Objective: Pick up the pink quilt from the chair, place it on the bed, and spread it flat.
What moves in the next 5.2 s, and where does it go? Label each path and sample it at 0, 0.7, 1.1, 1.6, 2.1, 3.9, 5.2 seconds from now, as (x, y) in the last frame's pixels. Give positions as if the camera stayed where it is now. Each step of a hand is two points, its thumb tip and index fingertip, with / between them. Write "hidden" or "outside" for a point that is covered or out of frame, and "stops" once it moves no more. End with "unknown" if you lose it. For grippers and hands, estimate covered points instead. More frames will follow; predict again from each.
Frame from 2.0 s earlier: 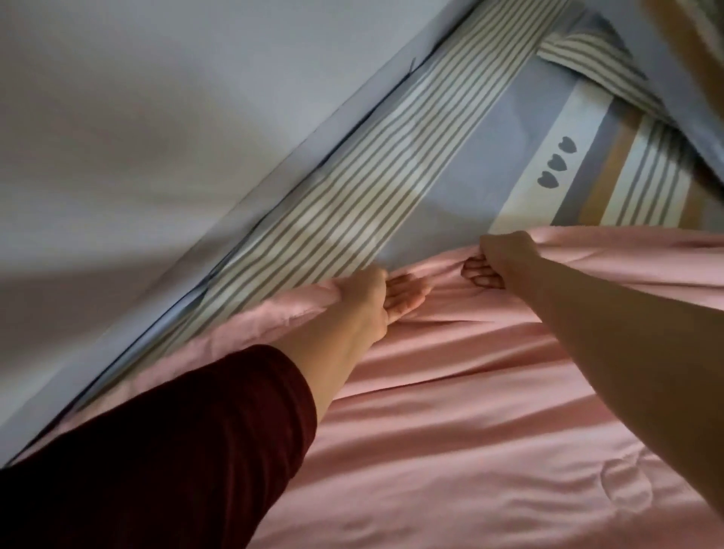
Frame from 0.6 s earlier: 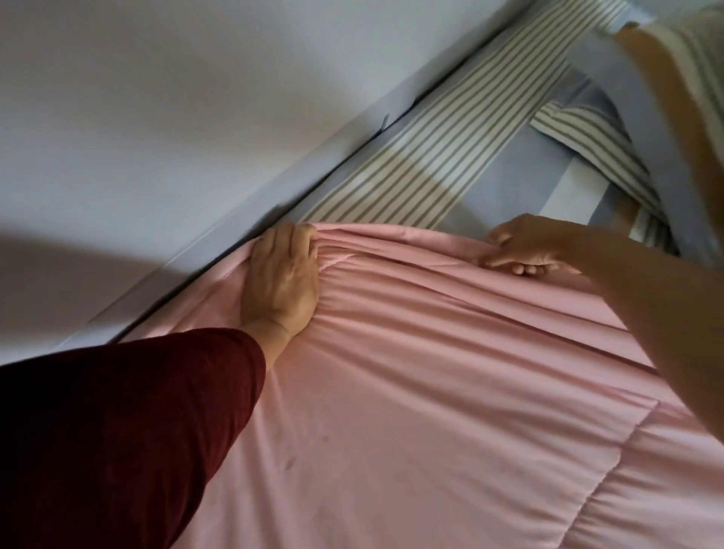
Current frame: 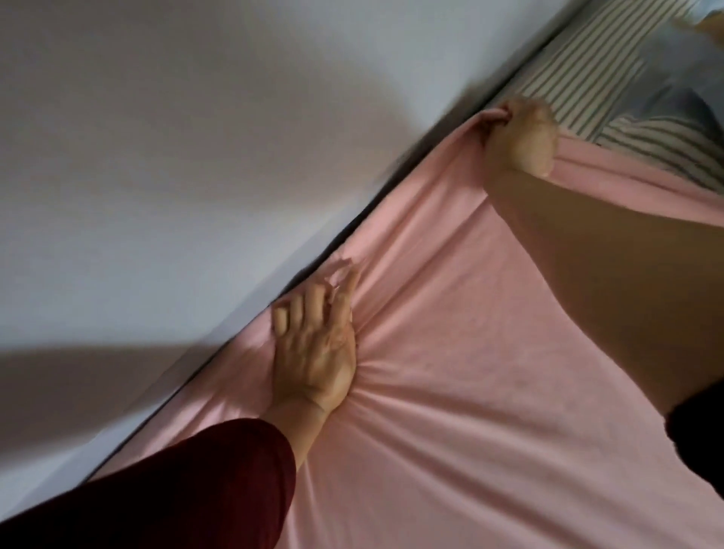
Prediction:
pink quilt: (475, 385) (512, 410) (499, 354) (469, 377) (552, 373) stops
left hand: (340, 313)/(346, 265) (337, 311)/(349, 268) (341, 314)/(353, 268) (341, 313)/(349, 265) (336, 309)/(347, 268) outside outside
right hand: (497, 116)/(495, 116) (543, 196)/(579, 207) (562, 27)/(550, 49) (458, 144)/(493, 113) (420, 283)/(490, 250) outside outside

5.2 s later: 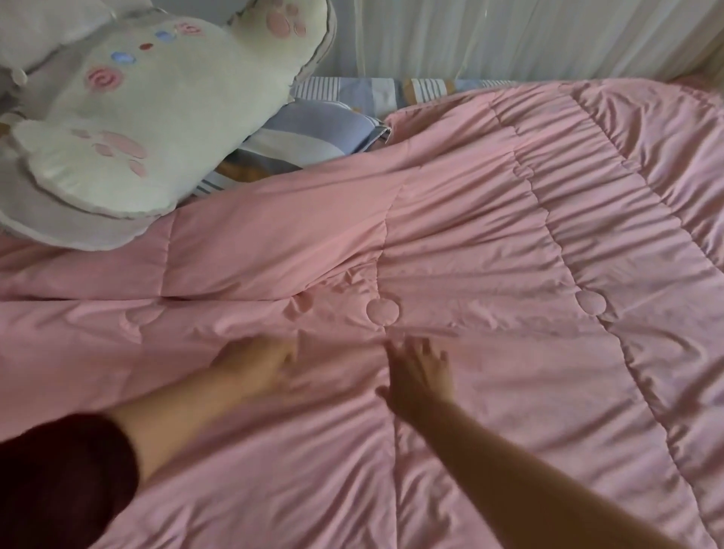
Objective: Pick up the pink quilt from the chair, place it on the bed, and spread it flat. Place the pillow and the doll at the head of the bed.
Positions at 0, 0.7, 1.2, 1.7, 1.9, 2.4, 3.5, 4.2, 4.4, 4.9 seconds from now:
pink quilt: (441, 306) (459, 279) (442, 240) (479, 198) stops
cream and grey plush doll: (158, 102) (158, 102) (158, 102) (158, 102) (158, 102) (158, 102) (185, 128) (175, 121) (158, 98) outside
left hand: (290, 371)/(294, 359) (356, 301)/(363, 261) (371, 244)/(369, 231) (364, 192)/(340, 162) (360, 191)/(339, 163) (349, 169)/(340, 157) (152, 106)/(146, 103) (154, 120)/(140, 87) (132, 103)/(115, 69) outside
right hand: (372, 376)/(385, 326) (388, 290)/(399, 233) (388, 255)/(396, 201) (401, 249)/(400, 212) (401, 248)/(398, 209) (395, 201)/(398, 207) (177, 126)/(241, 106) (190, 106)/(217, 116) (172, 76)/(203, 100) outside

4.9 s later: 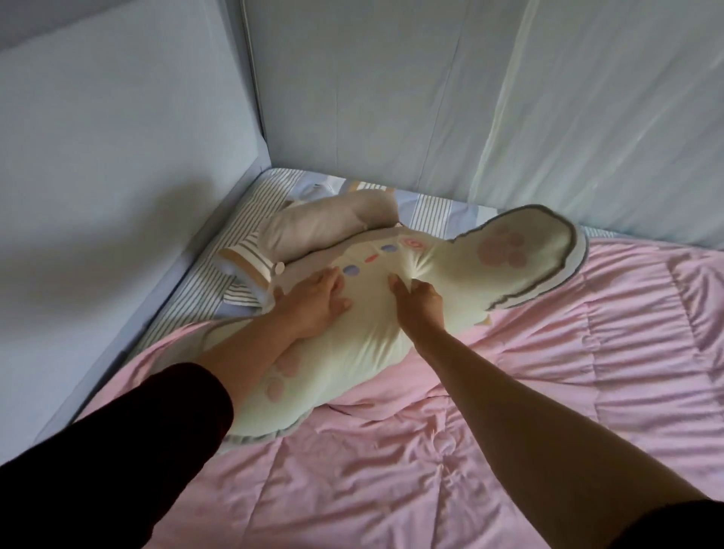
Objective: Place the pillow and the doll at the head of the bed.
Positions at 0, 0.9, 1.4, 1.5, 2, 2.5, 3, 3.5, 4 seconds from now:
cream and grey plush doll: (368, 294) (638, 455) (607, 492) stops
striped pillow with three central hearts: (249, 260) (249, 260) (249, 260) (249, 260) (249, 260) (345, 248) (339, 264) (306, 256) (358, 359)
left hand: (349, 298)/(337, 273) (590, 443)/(575, 404) (481, 336)/(465, 321) (448, 322)/(436, 315) (379, 266)/(367, 269) (363, 291)/(350, 256) (362, 294)/(345, 260) (342, 253)/(303, 220) (406, 271)/(378, 200)
right hand: (394, 270)/(396, 292) (660, 485)/(664, 504) (538, 352)/(539, 354) (512, 333)/(514, 337) (433, 277)/(443, 273) (389, 266)/(417, 251) (380, 264)/(396, 251) (348, 212)/(356, 209) (471, 212)/(519, 202)

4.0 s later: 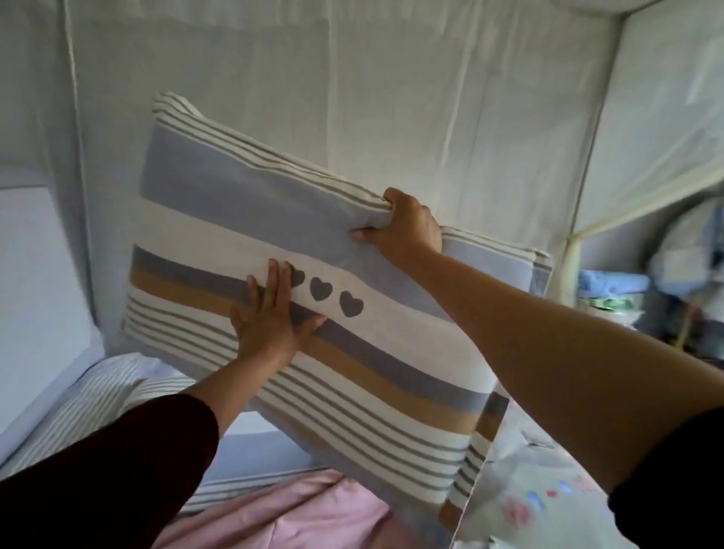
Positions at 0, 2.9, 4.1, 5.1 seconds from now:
striped pillow with hearts at the ends: (243, 447) (227, 440) (264, 316) outside
left hand: (322, 308)/(282, 261) (226, 465)/(222, 493) (225, 335)/(236, 362) outside/(473, 548)
right hand: (355, 229)/(379, 215) (247, 421)/(247, 417) (282, 279)/(278, 267) outside/(551, 542)

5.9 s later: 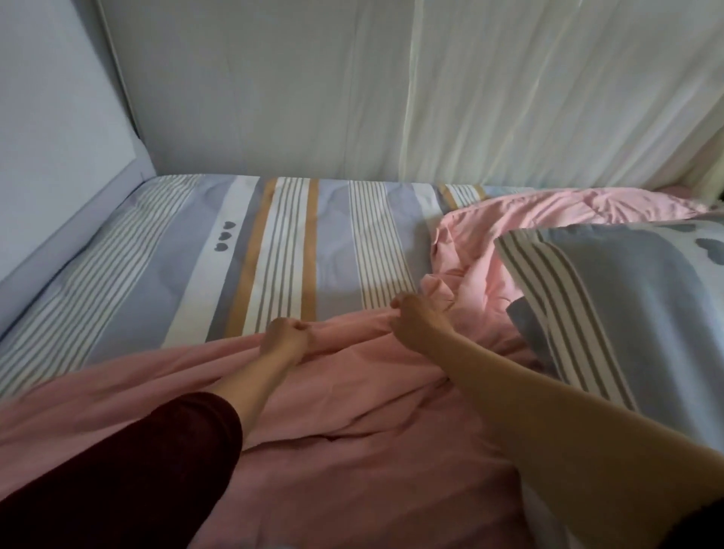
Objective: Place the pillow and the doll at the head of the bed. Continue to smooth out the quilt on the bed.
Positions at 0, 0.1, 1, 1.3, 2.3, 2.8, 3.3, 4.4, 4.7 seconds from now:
pink quilt: (385, 419) (381, 397) (333, 270) (307, 238) (254, 254) (252, 247) (259, 248) (293, 253) (290, 239)
left hand: (311, 333)/(314, 329) (316, 316)/(317, 312) (252, 195)/(243, 194) (223, 202)/(201, 174) (230, 221)/(207, 204) (231, 220)/(208, 200) (226, 222)/(208, 201) (228, 209)/(224, 214) (259, 213)/(251, 216)
right hand: (396, 314)/(398, 307) (378, 301)/(381, 294) (340, 176)/(344, 184) (274, 169)/(293, 176) (228, 224)/(252, 208) (230, 229)/(255, 203) (233, 223)/(253, 197) (281, 220)/(291, 224) (291, 224)/(290, 222)

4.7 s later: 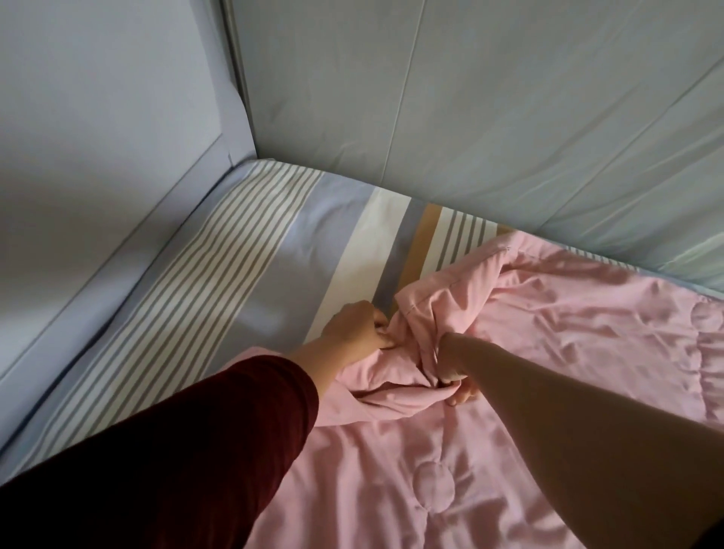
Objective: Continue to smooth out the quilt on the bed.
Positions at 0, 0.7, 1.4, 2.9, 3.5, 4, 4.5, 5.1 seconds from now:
pink quilt: (441, 430) (342, 307) (413, 323) (516, 327) (374, 294) (340, 284) (326, 283) (328, 315)
left hand: (396, 339)/(379, 341) (284, 238)/(271, 203) (329, 254)/(313, 226) (461, 221)/(455, 210) (302, 191)/(285, 179) (280, 182)/(272, 176) (269, 156)/(260, 135) (266, 224)/(255, 194)
right hand: (449, 374)/(452, 383) (316, 277)/(326, 247) (499, 254)/(511, 243) (521, 250)/(540, 235) (398, 213)/(408, 203) (397, 208)/(400, 206) (361, 176)/(371, 168) (311, 222)/(342, 198)

